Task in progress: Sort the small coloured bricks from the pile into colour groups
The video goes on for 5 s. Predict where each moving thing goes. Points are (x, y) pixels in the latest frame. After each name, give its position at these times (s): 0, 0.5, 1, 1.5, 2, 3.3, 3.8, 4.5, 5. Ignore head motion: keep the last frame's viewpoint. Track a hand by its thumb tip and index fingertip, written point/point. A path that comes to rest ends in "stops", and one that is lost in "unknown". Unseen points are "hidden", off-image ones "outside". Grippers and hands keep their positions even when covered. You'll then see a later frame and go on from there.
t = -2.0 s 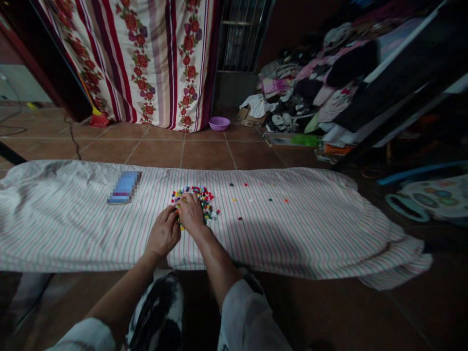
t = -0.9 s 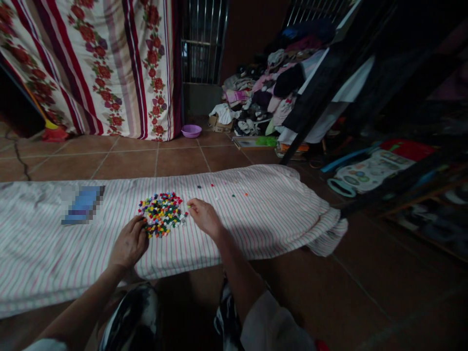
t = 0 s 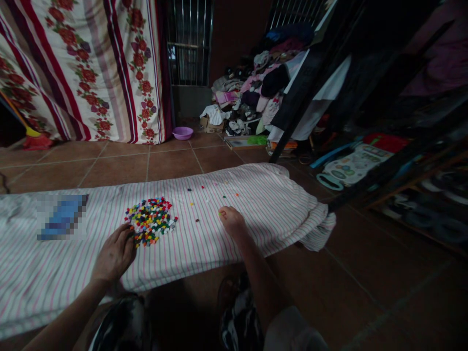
right hand: (223, 214)/(220, 216) (226, 216)/(221, 216) (227, 215)/(223, 212) (208, 208)/(203, 206) (175, 221)/(170, 219) (170, 214)/(167, 212) stops

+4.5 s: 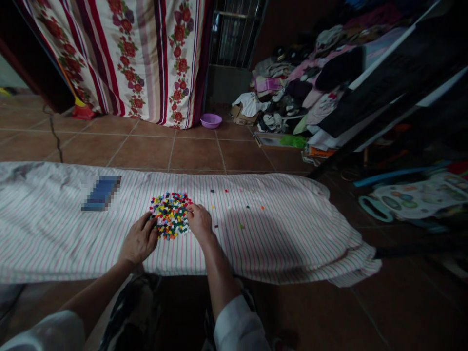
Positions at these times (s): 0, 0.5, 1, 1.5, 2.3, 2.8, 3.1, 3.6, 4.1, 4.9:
dark blue brick: hidden hidden hidden hidden (196, 205) (214, 189) stops
left hand: (156, 232)/(157, 230) (156, 232)/(158, 228) (156, 232)/(159, 227) (155, 230)/(158, 220) (156, 230)/(159, 223) (157, 230)/(159, 224) (157, 230)/(160, 224) (157, 230)/(159, 221) (157, 229)/(158, 220) (157, 230)/(160, 224)
right hand: (191, 213)/(186, 209) (192, 213)/(187, 210) (189, 212)/(186, 211) (187, 211)/(183, 205) (200, 207)/(197, 203) (217, 191)/(214, 189) (216, 189)/(214, 189) (218, 191)/(213, 187) (214, 192)/(208, 189) (192, 208)/(187, 203)

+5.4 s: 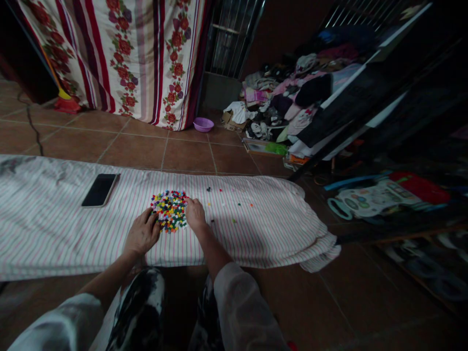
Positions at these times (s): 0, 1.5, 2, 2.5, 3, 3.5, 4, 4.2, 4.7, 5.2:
black brick: hidden hidden hidden hidden (181, 200) (241, 214) (248, 220) stops
right hand: (189, 207)/(185, 200) (187, 207)/(180, 198) (185, 205)/(180, 201) (183, 200)/(180, 201) (183, 202)/(181, 200) (242, 215)/(239, 213) (250, 222)/(245, 221) (251, 223)/(246, 221) (255, 224)/(250, 219) (249, 224)/(245, 220)

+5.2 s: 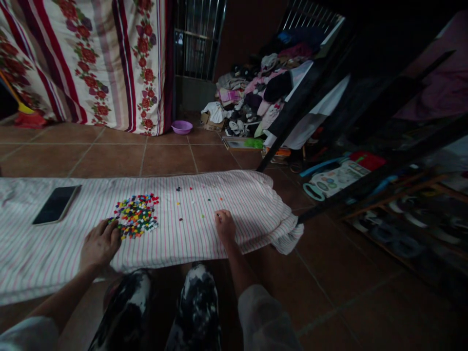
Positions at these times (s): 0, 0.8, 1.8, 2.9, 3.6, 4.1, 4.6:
grey brick: hidden hidden hidden (158, 223) (157, 224) (187, 217) (230, 214)
left hand: (117, 236)/(119, 234) (114, 232)/(117, 223) stops
right hand: (218, 217)/(214, 214) (210, 216)/(208, 211) (159, 224)/(158, 222) (159, 225)/(158, 225) (158, 227)/(157, 225) (188, 219)/(187, 216) (233, 214)/(230, 213)

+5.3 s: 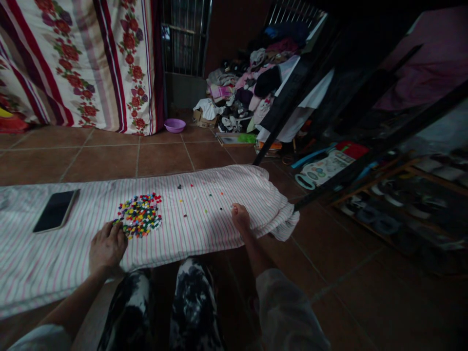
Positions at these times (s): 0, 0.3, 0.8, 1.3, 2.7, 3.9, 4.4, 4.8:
dark blue brick: hidden hidden hidden (159, 216) (176, 193) (181, 186) stops
right hand: (236, 210)/(232, 206) (233, 214)/(232, 207) (173, 224)/(167, 222) (164, 219)/(160, 217) (176, 196)/(176, 196) (183, 187)/(181, 185) (184, 187)/(180, 184) (169, 202)/(163, 200)

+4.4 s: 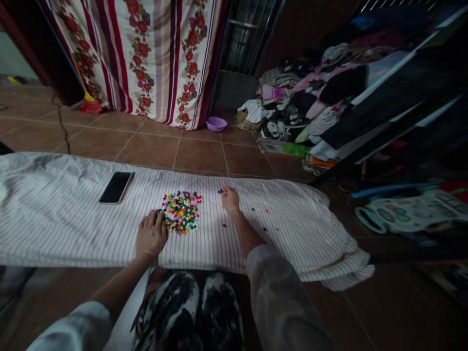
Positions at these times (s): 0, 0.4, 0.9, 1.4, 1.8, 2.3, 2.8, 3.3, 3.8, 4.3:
red brick: hidden hidden (197, 214) (199, 216) (200, 217) (202, 213) (222, 196) (234, 196) stops
right hand: (226, 194)/(221, 189) (209, 207)/(203, 203) (201, 219)/(195, 215) (200, 218)/(197, 216) (201, 218)/(200, 218) (203, 214)/(201, 219) (225, 198)/(223, 195) (237, 197)/(234, 196) (235, 195)/(233, 192) (235, 195)/(234, 191)

